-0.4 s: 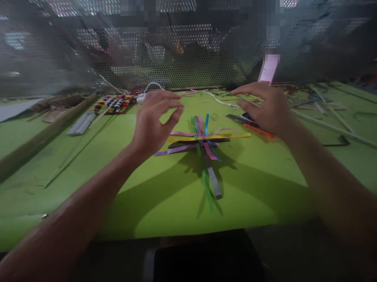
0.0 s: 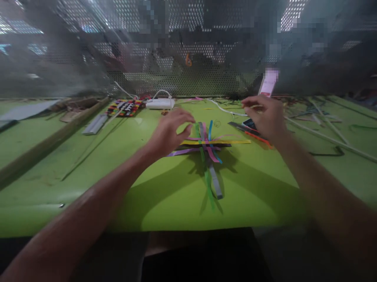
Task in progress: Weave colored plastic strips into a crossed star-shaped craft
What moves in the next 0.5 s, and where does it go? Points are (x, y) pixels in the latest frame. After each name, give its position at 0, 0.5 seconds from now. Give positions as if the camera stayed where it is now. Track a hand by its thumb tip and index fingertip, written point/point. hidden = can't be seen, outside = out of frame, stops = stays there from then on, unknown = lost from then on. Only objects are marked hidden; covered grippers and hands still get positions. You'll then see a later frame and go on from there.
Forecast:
left hand: (191, 125)/(195, 126) (198, 151)/(203, 140)
right hand: (241, 107)/(237, 104) (217, 137)/(212, 137)

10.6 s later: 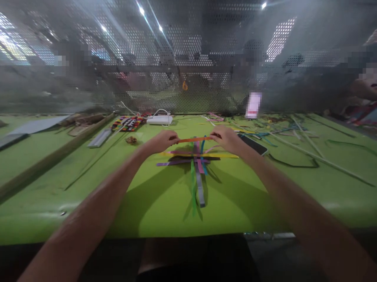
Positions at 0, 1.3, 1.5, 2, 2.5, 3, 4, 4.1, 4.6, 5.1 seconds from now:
orange plastic strip: (194, 139) (203, 122) (198, 124) (193, 145) (200, 143) (208, 142) stops
left hand: (179, 140)/(175, 145) (203, 164)/(207, 152) (204, 165)/(207, 155) (205, 164)/(205, 156) (198, 153)/(199, 153) (198, 161)/(201, 157) (198, 160)/(198, 158) (198, 160)/(198, 158) (199, 161)/(202, 155) (198, 161)/(199, 157)
right hand: (210, 136)/(210, 140) (219, 129)/(222, 133) (217, 133)/(218, 137) (213, 145)/(214, 148) (224, 137)/(223, 139) (210, 149)/(206, 151) (209, 149)/(204, 153) (209, 149)/(205, 153) (206, 148)/(206, 151) (206, 148)/(206, 150)

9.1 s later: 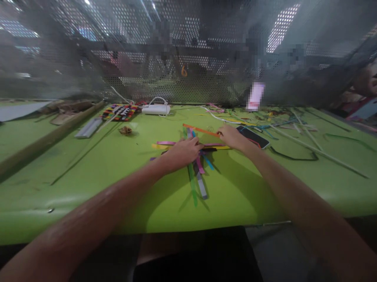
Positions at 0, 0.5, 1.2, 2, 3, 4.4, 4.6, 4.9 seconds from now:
orange plastic strip: (208, 132) (205, 114) (220, 126) hidden (190, 157) (195, 164) (193, 164) (196, 164)
left hand: (198, 150)/(202, 147) (198, 150)/(200, 149) (183, 133)/(182, 137) (189, 146)/(187, 144) (185, 146)/(185, 148) (182, 155)/(196, 155) (183, 152)/(196, 151) (192, 147)/(198, 149)
right hand: (220, 136)/(218, 139) (223, 123)/(219, 124) (234, 119)/(237, 124) unknown

